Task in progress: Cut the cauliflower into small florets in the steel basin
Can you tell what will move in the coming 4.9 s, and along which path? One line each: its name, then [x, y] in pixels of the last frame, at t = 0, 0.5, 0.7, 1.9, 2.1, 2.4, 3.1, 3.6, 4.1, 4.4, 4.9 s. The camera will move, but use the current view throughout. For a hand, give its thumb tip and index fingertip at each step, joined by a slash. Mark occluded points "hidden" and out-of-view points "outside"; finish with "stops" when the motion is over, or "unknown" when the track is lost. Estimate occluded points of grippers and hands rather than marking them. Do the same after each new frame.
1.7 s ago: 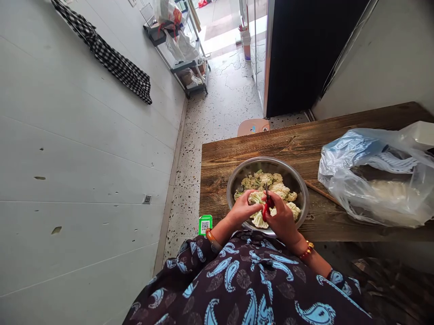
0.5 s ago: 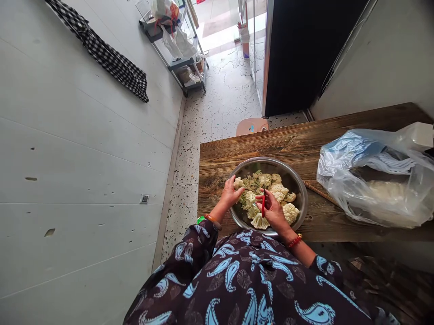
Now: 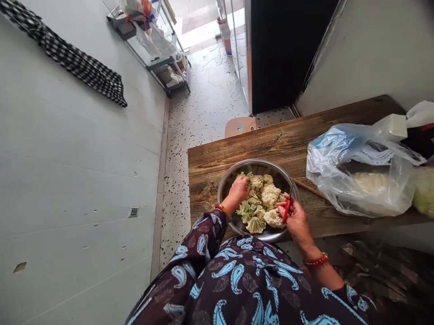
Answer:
red-handled scissors: [288, 206] [298, 210] [295, 209] [277, 207] [275, 216] [279, 210] [291, 216] [276, 206] [267, 215] [270, 219] [263, 211]
small green-stemmed cauliflower floret: hidden [249, 174] [245, 174] [247, 196] [245, 194] [239, 192] hidden hidden hidden hidden hidden
large cauliflower piece: hidden hidden hidden hidden hidden hidden hidden [250, 183] [246, 205] [244, 205] [253, 215]
left hand: [249, 188]/[251, 181] [248, 177]/[249, 177] [246, 174]/[244, 175] [251, 202]/[248, 194] [247, 198]/[248, 188] [241, 196]/[242, 188] [257, 183]/[262, 176] [245, 180]/[246, 180] [240, 194]/[247, 198] [240, 200]/[244, 197] [254, 214]/[254, 211]
right hand: [279, 205]/[283, 196] [290, 208]/[293, 200] [286, 207]/[289, 199] [268, 211]/[268, 195] [267, 221]/[266, 205] [272, 212]/[272, 200] [285, 213]/[285, 204] [271, 210]/[270, 200] [264, 222]/[260, 206] [264, 220]/[262, 207] [255, 214]/[255, 201]

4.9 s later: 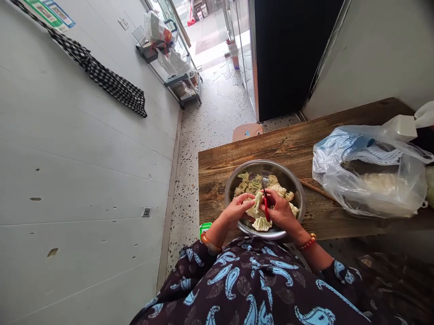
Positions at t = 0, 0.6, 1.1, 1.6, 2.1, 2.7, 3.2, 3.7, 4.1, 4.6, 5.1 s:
red-handled scissors: [266, 202] [256, 205] [273, 186] [264, 196] [265, 202] [273, 202] [263, 220] [265, 220] [268, 218] [275, 204] [271, 216]
large cauliflower piece: [256, 205] [250, 210] [245, 207] [247, 202] [246, 201] [244, 203] [246, 211] [245, 206] [251, 204] [248, 193] [249, 192]
left hand: [257, 202]/[257, 202] [258, 211]/[257, 212] [247, 209]/[248, 200] [246, 208]/[250, 192] [247, 206]/[247, 194] [248, 208]/[244, 199] [247, 204]/[250, 204] [253, 204]/[246, 204] [259, 207]/[252, 203] [254, 203]/[250, 186] [253, 203]/[250, 184]
right hand: [258, 205]/[259, 193] [260, 212]/[252, 199] [268, 188]/[271, 178] [257, 201]/[259, 193] [259, 206]/[262, 193] [264, 205]/[268, 192] [258, 224]/[255, 205] [258, 221]/[255, 215] [260, 217]/[257, 211] [268, 206]/[264, 201] [264, 218]/[261, 209]

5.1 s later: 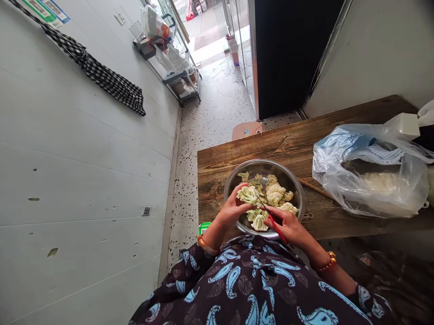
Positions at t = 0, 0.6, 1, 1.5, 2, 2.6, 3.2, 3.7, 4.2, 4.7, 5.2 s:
red-handled scissors: [271, 218] [271, 226] [270, 227] [269, 226] [269, 224] [262, 206] [263, 209] [293, 196] [290, 194] [271, 200] [271, 203]
large cauliflower piece: [248, 194] [242, 193] [245, 196] [246, 195] [239, 192] [251, 207] [249, 210] [243, 205] [244, 209] [247, 199] [245, 199]
left hand: [252, 205]/[249, 185] [246, 199]/[243, 185] [248, 202]/[245, 187] [250, 201]/[247, 187] [242, 197]/[240, 187] [253, 206]/[252, 198] [255, 210]/[253, 201] [242, 203]/[243, 194] [242, 203]/[245, 200] [246, 203]/[249, 203] [241, 198]/[241, 194]
right hand: [263, 220]/[260, 210] [264, 227]/[260, 214] [261, 228]/[255, 218] [261, 226]/[255, 218] [263, 227]/[261, 224] [260, 209]/[255, 195] [257, 213]/[257, 200] [277, 203]/[284, 192] [275, 201]/[282, 190] [257, 206]/[264, 193] [259, 211]/[262, 197]

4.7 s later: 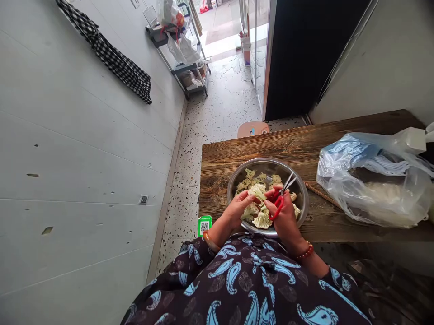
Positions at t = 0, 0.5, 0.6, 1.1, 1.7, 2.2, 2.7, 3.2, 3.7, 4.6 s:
red-handled scissors: [281, 196] [281, 199] [278, 206] [269, 218] [270, 220] [268, 221] [268, 205] [267, 202] [289, 196] hidden
large cauliflower piece: [256, 193] [253, 193] [248, 192] [251, 192] [251, 192] [250, 197] [259, 203] [259, 204] [253, 202] [250, 191]
left hand: [256, 196]/[257, 198] [251, 191]/[249, 189] [248, 189]/[245, 187] [250, 191]/[246, 189] [252, 193]/[249, 191] [248, 194]/[246, 194] [258, 199]/[256, 202] [265, 207]/[264, 206] [251, 197]/[252, 198] [253, 192]/[251, 186]
right hand: [266, 200]/[274, 189] [268, 206]/[271, 192] [269, 212]/[268, 201] [263, 220]/[256, 216] [263, 222]/[257, 217] [263, 225]/[261, 217] [266, 209]/[264, 196] [267, 206]/[263, 195] [278, 200]/[281, 189] unknown

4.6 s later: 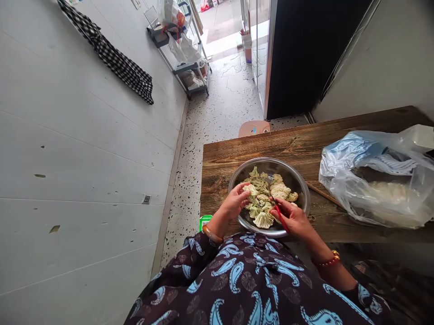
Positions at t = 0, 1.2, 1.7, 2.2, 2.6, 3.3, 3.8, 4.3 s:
red-handled scissors: hidden [276, 220] [279, 221] [281, 213] [283, 208] [270, 201] [297, 193] [292, 178]
large cauliflower piece: [250, 190] [252, 190] [253, 190] [254, 190] [252, 191] [263, 202] [255, 203] [245, 185]
left hand: [253, 192]/[251, 186] [256, 197]/[255, 185] [256, 197]/[255, 185] [258, 197]/[257, 186] [254, 191]/[252, 186] [270, 206]/[270, 200] [256, 203]/[258, 196] [250, 186]/[247, 180]

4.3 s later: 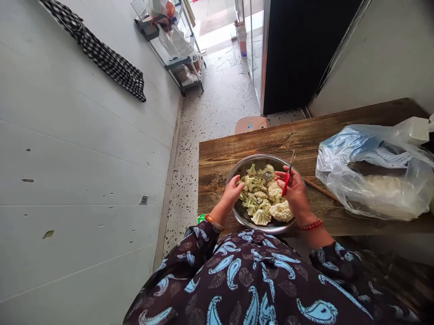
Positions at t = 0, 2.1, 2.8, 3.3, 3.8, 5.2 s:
red-handled scissors: [288, 176] [279, 196] [271, 197] [290, 201] hidden [287, 212]
pale cauliflower floret: hidden [270, 189] [260, 191] [251, 182] [256, 181] hidden
left hand: [246, 184]/[244, 178] [270, 190]/[268, 184] [262, 198]/[259, 203] [254, 189]/[251, 192] [260, 186]/[255, 191] [250, 187]/[250, 189]
right hand: [277, 180]/[283, 169] [270, 198]/[273, 190] [259, 200]/[268, 190] [279, 200]/[285, 194] unknown

